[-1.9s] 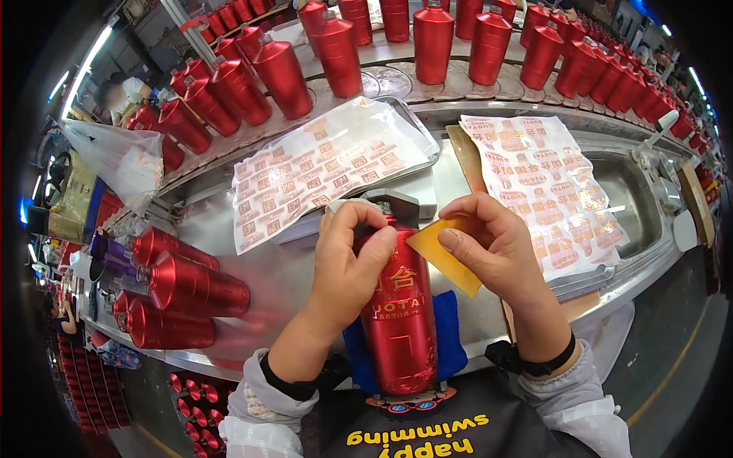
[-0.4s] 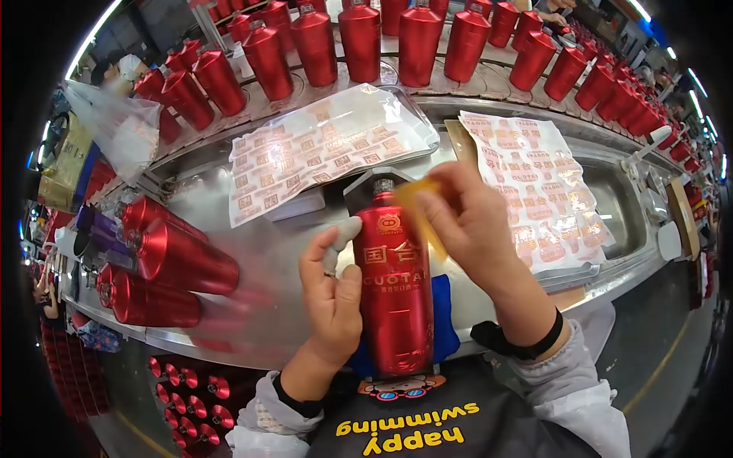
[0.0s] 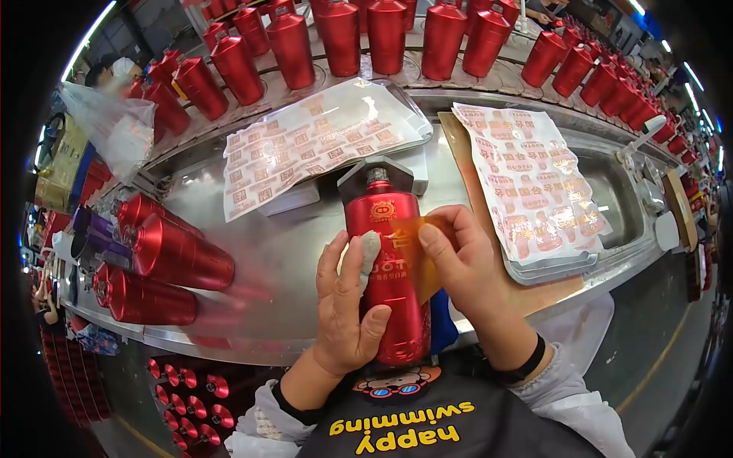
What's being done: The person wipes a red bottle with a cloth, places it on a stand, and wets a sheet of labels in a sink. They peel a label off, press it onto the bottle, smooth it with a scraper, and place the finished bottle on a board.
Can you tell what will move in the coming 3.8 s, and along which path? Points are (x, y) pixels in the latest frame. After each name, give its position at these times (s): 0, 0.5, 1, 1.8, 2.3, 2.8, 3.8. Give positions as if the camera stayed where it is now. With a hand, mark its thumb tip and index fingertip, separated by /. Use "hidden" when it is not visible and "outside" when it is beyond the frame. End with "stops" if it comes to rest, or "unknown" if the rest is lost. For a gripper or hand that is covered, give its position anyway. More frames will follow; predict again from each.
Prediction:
red bottle with gold lettering: (391, 273) (399, 274) (397, 278) (388, 273) (389, 282) (387, 274) (380, 262)
yellow plastic scraper: (417, 256) (432, 253) (434, 253) (399, 287) (446, 266) hidden hidden
left hand: (390, 307)/(359, 241) (397, 291)/(411, 230) (422, 325)/(431, 266) (398, 351)/(381, 302) (387, 302)/(396, 239) (406, 346)/(421, 293) (385, 349)/(399, 307)
right hand: (424, 229)/(426, 221) (440, 231)/(436, 227) (442, 230)/(439, 225) (406, 296)/(395, 289) (458, 247)/(458, 234) (471, 120)/(439, 115) (404, 89)/(413, 85)

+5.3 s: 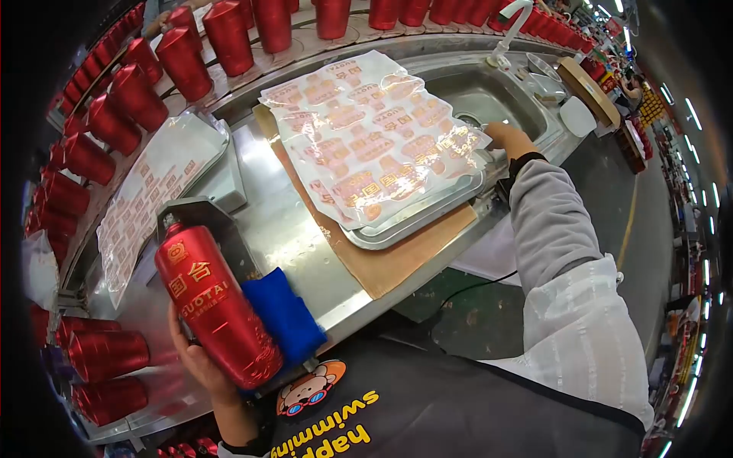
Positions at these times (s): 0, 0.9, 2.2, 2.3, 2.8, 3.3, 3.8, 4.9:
red bottle with gold lettering: (215, 303) (212, 320) stops
small gold square label: hidden (248, 322) (232, 340) stops
left hand: (185, 351)/(176, 299) (261, 390)/(190, 322) (217, 343)/(182, 297) (218, 342)/(180, 297) (217, 342)/(179, 296) (217, 344)/(179, 293) (237, 351)/(178, 297) (223, 337)/(176, 294)
right hand: (487, 151)/(487, 142) (262, 317)/(264, 307) (255, 354)/(263, 324) (255, 354)/(263, 324) (256, 357)/(264, 324) (255, 358)/(264, 322) (257, 361)/(264, 322) (245, 341)/(262, 320)

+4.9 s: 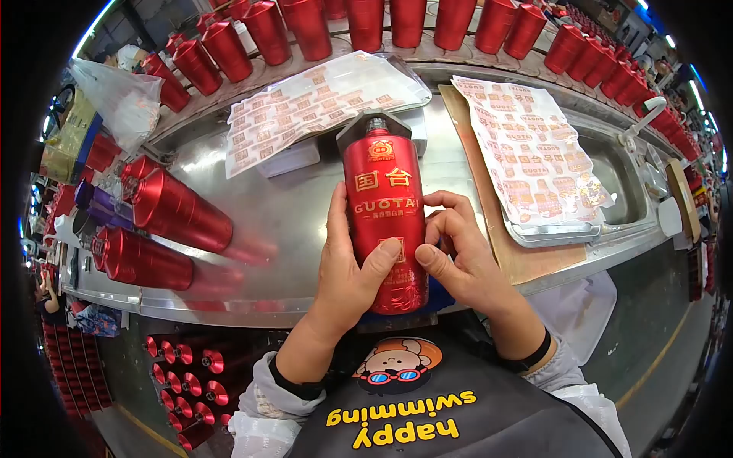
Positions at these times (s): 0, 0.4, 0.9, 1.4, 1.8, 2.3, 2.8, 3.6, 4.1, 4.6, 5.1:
yellow plastic scraper: hidden hidden hidden hidden hidden (452, 236) (439, 260) (398, 296) (457, 256) (425, 211) (427, 214)
left hand: (397, 239)/(344, 184) (392, 234)/(346, 184) (372, 243)/(344, 190) (383, 236)/(348, 187) (388, 253)/(343, 193) (379, 256)/(340, 199) (417, 333)/(414, 263) (387, 307)/(351, 244) (397, 343)/(411, 293) (392, 283)/(393, 213) (389, 261)/(394, 199)
right hand: (415, 254)/(430, 246) (413, 255)/(431, 245) (406, 256)/(430, 242) (406, 257)/(430, 240) (433, 243)/(448, 215) (445, 244)/(445, 226) (439, 243)/(438, 233) (424, 308)/(415, 298) (460, 241)/(458, 235) (439, 193)/(435, 190) (437, 191)/(434, 189)

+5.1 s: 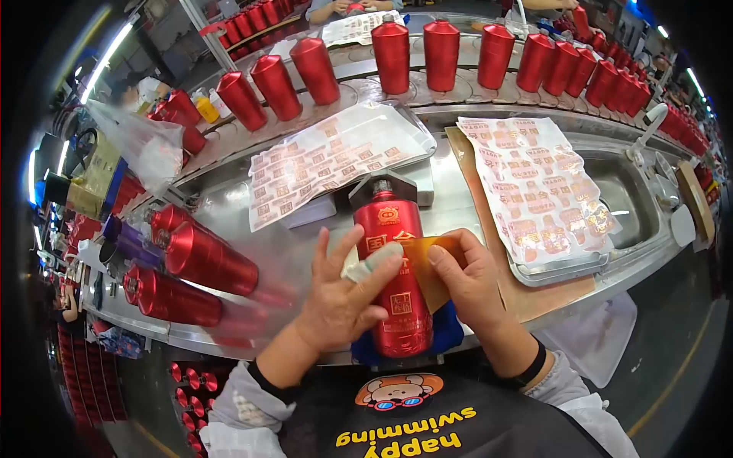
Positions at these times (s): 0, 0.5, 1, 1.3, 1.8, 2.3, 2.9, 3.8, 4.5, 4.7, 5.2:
red bottle with gold lettering: (393, 275) (394, 274) (394, 274) (403, 273) (304, 344) outside outside stops
yellow plastic scraper: (428, 269) (443, 267) (440, 275) (424, 224) (460, 256) (305, 333) (315, 336) (299, 347) (320, 349) (342, 351) hidden
small gold square label: (400, 303) (403, 302) (403, 303) (408, 302) (298, 405) hidden hidden hidden hidden hidden hidden
left hand: (392, 315)/(397, 260) (401, 281)/(414, 237) (380, 207)/(388, 184) (370, 180)/(391, 195) (200, 323)/(216, 307) outside outside outside (222, 451)/(210, 452) (232, 444)/(218, 443) (259, 431)/(244, 425)
right hand: (436, 249)/(435, 246) (449, 246)/(446, 246) (445, 256)/(446, 251) (425, 203)/(430, 198) (463, 236)/(453, 222) (293, 326)/(290, 308) (300, 328)/(304, 320) (286, 338)/(291, 334) (308, 339)/(296, 323) (328, 337)/(315, 331) (317, 328)/(307, 330)

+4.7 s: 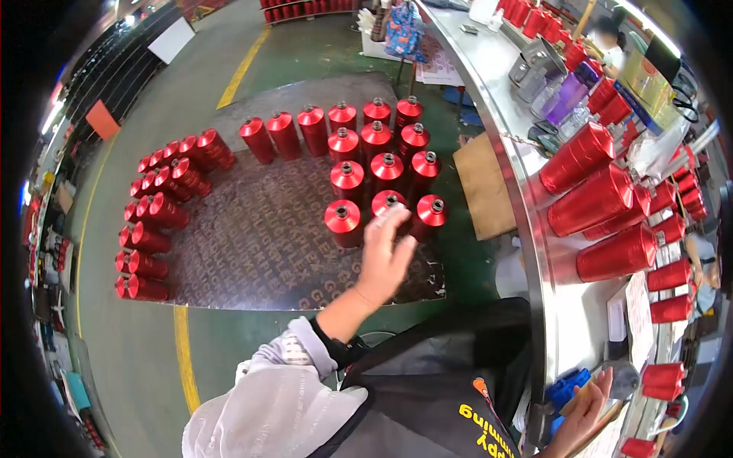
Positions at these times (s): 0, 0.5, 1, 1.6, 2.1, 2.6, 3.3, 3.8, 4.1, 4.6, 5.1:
left hand: (410, 240)/(403, 214) (455, 295)/(461, 273) (468, 305)/(475, 289) (462, 301)/(467, 289) (462, 302)/(467, 292) (467, 304)/(472, 296) (273, 125)/(272, 120) (251, 121)/(243, 118) (245, 120)/(239, 121) (244, 120)/(237, 122) (261, 108)/(254, 102)
right hand: (591, 392)/(594, 381) (596, 383)/(596, 376) (592, 380)/(591, 370) (575, 369)/(578, 356) (572, 370)/(577, 353) (571, 369)/(576, 352) (542, 329)/(565, 304) (537, 325)/(562, 302) (537, 326)/(563, 302) (536, 326)/(564, 302) (530, 318)/(558, 300)

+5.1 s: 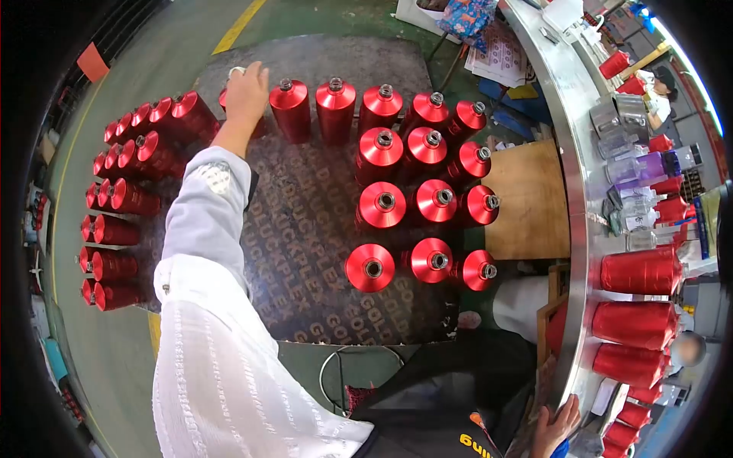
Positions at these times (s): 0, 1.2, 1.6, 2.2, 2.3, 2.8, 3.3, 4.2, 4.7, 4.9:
left hand: (265, 73)/(255, 63) (183, 104)/(179, 95) (184, 98)/(180, 99) (189, 99)/(182, 98) (190, 99)/(181, 98) (288, 86)/(286, 71) (287, 87)/(284, 78) (447, 74)/(452, 47) (658, 390)/(668, 369) (661, 387)/(663, 372)
right hand: (543, 407)/(571, 396) (546, 410)/(576, 390) (546, 408)/(576, 388) (546, 408)/(576, 387) (546, 408)/(576, 388) (547, 408)/(576, 388) (546, 408)/(575, 389) (543, 411)/(573, 395) outside outside

